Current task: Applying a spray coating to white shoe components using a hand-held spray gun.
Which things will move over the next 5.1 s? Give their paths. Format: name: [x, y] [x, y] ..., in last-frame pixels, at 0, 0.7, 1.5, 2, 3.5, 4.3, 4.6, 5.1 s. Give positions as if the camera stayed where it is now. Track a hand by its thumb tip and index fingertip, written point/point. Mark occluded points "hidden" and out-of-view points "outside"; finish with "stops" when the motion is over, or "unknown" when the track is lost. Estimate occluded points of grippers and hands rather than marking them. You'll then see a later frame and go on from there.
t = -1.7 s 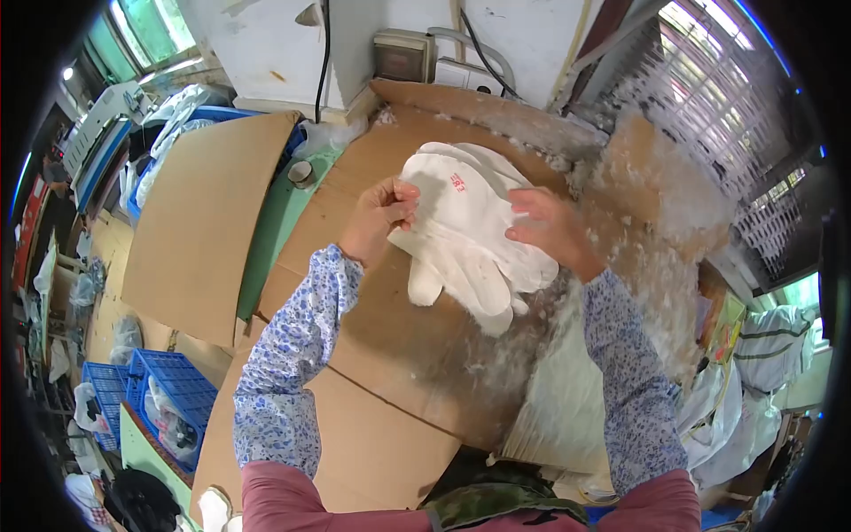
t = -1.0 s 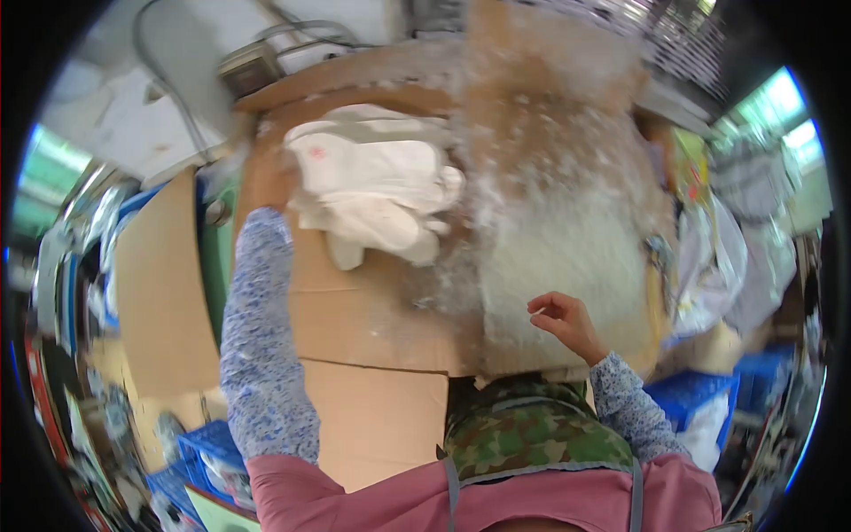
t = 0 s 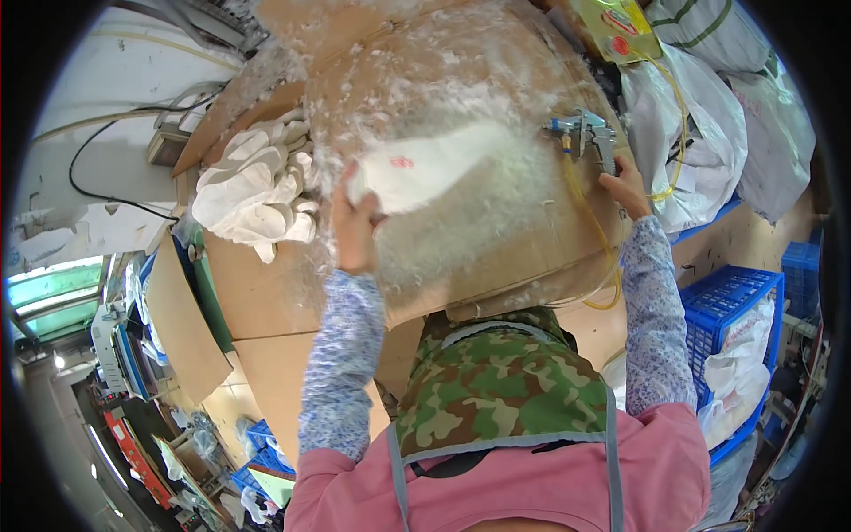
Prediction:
metal spray gun: [594, 136] [480, 231] [374, 273] [416, 261] [492, 207] [461, 237] [433, 252] [385, 283]
white insole with red stamp: [428, 165] [416, 212] [424, 211] [427, 211] [432, 220] [433, 215] [431, 205] [423, 208]
left hand: [371, 197]/[354, 165] [365, 275]/[361, 249] [404, 264]/[415, 238] [417, 255]/[432, 228] [470, 215]/[482, 188] [459, 234]/[467, 202] [433, 254]/[440, 222] [403, 287]/[405, 256]
right hand: [604, 177]/[609, 161] [529, 278]/[535, 276] [462, 315]/[449, 275] [490, 309]/[487, 268] [535, 263]/[536, 223] [520, 289]/[517, 254] [501, 299]/[497, 265] [466, 320]/[458, 286]

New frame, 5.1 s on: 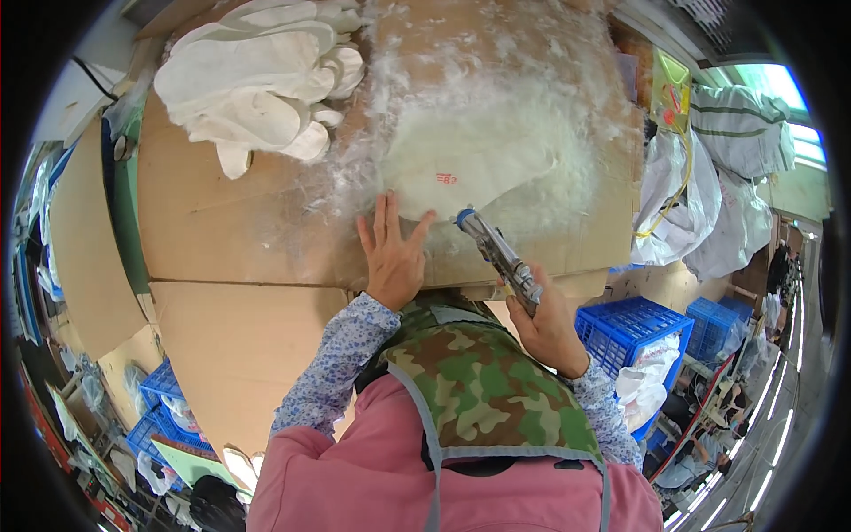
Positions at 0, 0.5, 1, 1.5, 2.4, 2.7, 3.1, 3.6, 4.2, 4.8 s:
metal spray gun: [500, 254] [527, 244] [497, 273] [547, 257] [600, 211] [595, 208] [557, 210] [511, 210] [457, 205] [489, 218]
white insole with red stamp: [468, 170] [470, 172] [468, 171] [468, 172] [481, 174] [359, 209] [198, 289] [180, 304] [217, 395] [205, 411]
left hand: [413, 247]/[430, 214] [409, 251]/[428, 216] [405, 240]/[415, 217] [405, 239]/[415, 217] [405, 203]/[405, 181] [288, 251]/[283, 217] [187, 339]/[178, 328] [186, 358]/[176, 352] [220, 443]/[218, 447] [195, 268]/[187, 255]
right hand: [514, 304]/[513, 267] [530, 294]/[533, 259] [515, 319]/[516, 283] [552, 301]/[556, 268] [587, 259]/[587, 239] [589, 248]/[584, 223] [555, 251]/[549, 227] [520, 263]/[507, 239] [470, 243]/[494, 250] [498, 263]/[499, 262]

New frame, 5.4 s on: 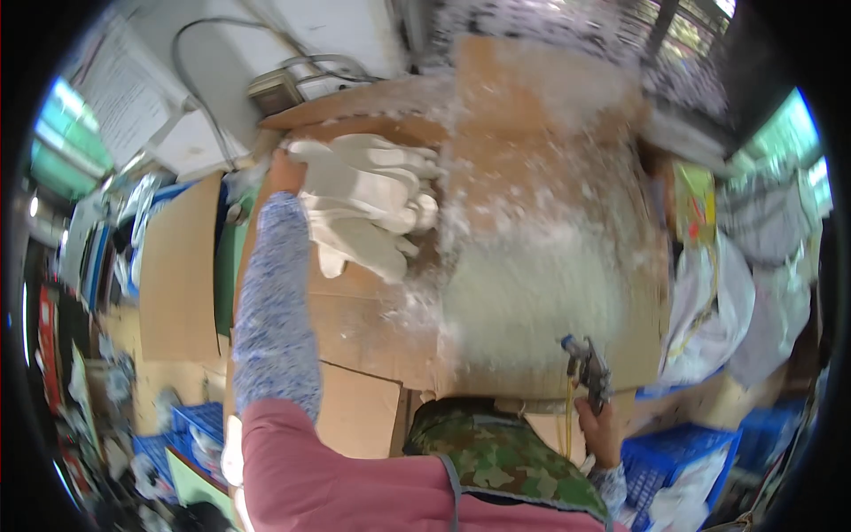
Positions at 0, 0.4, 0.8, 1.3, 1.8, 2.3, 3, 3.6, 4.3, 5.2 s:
metal spray gun: [589, 368] [610, 366] [592, 365] [588, 335] [592, 336] [585, 321] [621, 308] [580, 324] [532, 346] [617, 304]
white insole: [348, 180] [521, 195] [515, 288] [525, 288] [524, 282] [510, 295] [515, 291] [513, 294] [510, 294] [523, 290]
left hand: [302, 159]/[283, 141] [490, 161]/[475, 142] [462, 307]/[446, 296] [482, 322]/[491, 300] [512, 324]/[526, 302] [534, 319]/[544, 295] [527, 321]/[540, 298] [465, 323]/[463, 309] [456, 321]/[451, 303] [463, 312]/[461, 297]
right hand: [578, 403]/[582, 401] [595, 399]/[597, 381] [585, 399]/[588, 380] [577, 371]/[584, 354] [580, 374]/[585, 372] [579, 359]/[584, 338] [610, 341]/[615, 326] [573, 358]/[579, 344] [533, 381]/[535, 356] [609, 333]/[607, 327]

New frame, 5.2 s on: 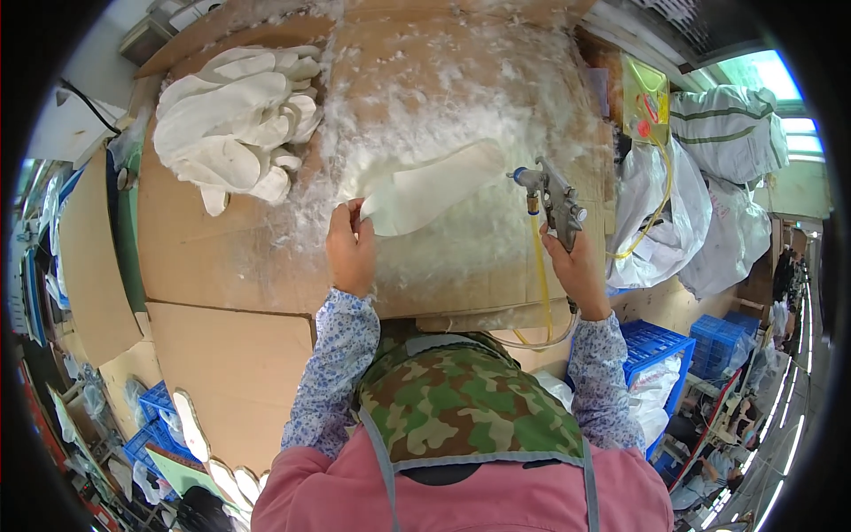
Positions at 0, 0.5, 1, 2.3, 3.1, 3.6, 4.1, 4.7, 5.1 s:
metal spray gun: [556, 199] [586, 197] [445, 202] [629, 245] [647, 164] [641, 150] stops
white insole: [429, 188] [302, 254] [231, 383] [207, 426] stops
left hand: [365, 221]/[360, 204] [285, 254]/[280, 225] [227, 427]/[219, 423] [164, 358]/[153, 356] [213, 336]/[207, 319] [236, 335]/[230, 320] [237, 332]/[231, 316] [241, 332]/[235, 316] [243, 332]/[238, 318]
right hand: [547, 234]/[545, 227] [574, 246]/[565, 227] [457, 248]/[444, 227] [612, 270]/[596, 268] [632, 184]/[620, 191] [627, 168]/[623, 177] stops

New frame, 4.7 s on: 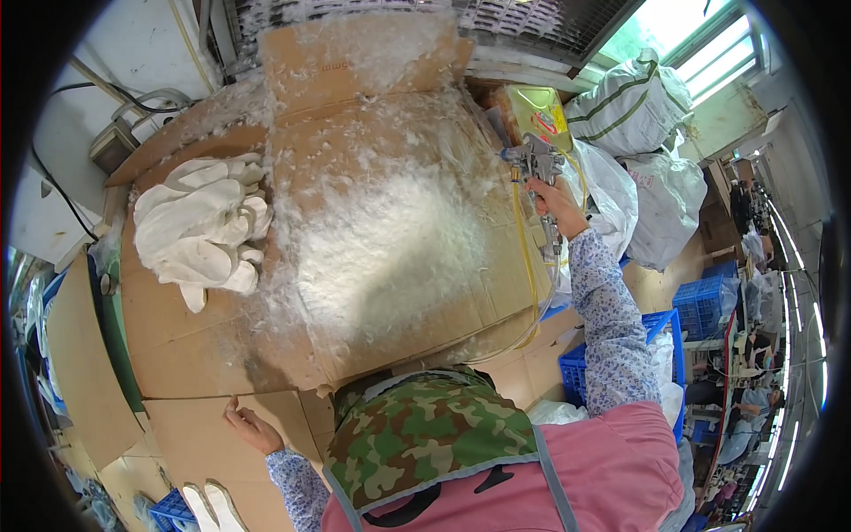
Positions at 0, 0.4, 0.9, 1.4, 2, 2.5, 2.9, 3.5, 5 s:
metal spray gun: [537, 160] [537, 159] [539, 128] [519, 136] [508, 138] [509, 139] [507, 146] [517, 159] [483, 265]
left hand: [241, 412]/[233, 398] [242, 413]/[236, 400] [248, 404]/[242, 392] [318, 378]/[315, 366] [333, 382]/[322, 373] [331, 386]/[310, 362] [330, 389]/[309, 370] [323, 400]/[302, 384] [139, 233]/[134, 234]
right hand: [529, 180]/[530, 189] [530, 180]/[531, 190] [532, 147]/[533, 159] [513, 156]/[523, 163] [501, 161]/[507, 169] [504, 162]/[508, 169] [499, 166]/[505, 173] [501, 170]/[503, 179] [485, 302]/[479, 292]

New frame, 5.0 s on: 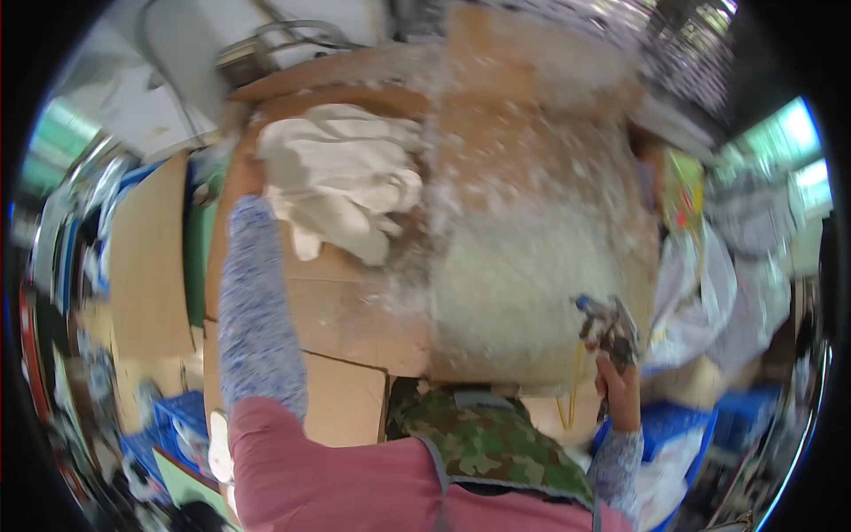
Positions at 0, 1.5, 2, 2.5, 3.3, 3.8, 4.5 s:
metal spray gun: [612, 327] [525, 319] [561, 309] [618, 299] [616, 285] [613, 290] [587, 309]
white insole: [326, 153] [511, 264] [509, 273] [523, 266] [505, 273] [505, 274] [515, 271]
left hand: [261, 157]/[254, 156] [452, 289]/[444, 272] [454, 288]/[448, 272] [518, 300]/[535, 278] [553, 287]/[564, 264] [550, 288]/[563, 267] [522, 309]/[532, 284]
right hand: [600, 361]/[598, 350] [529, 348]/[530, 330] [556, 335]/[560, 323] [604, 327]/[602, 316] [608, 308]/[612, 300] [603, 315]/[610, 305] [582, 335]/[588, 323]

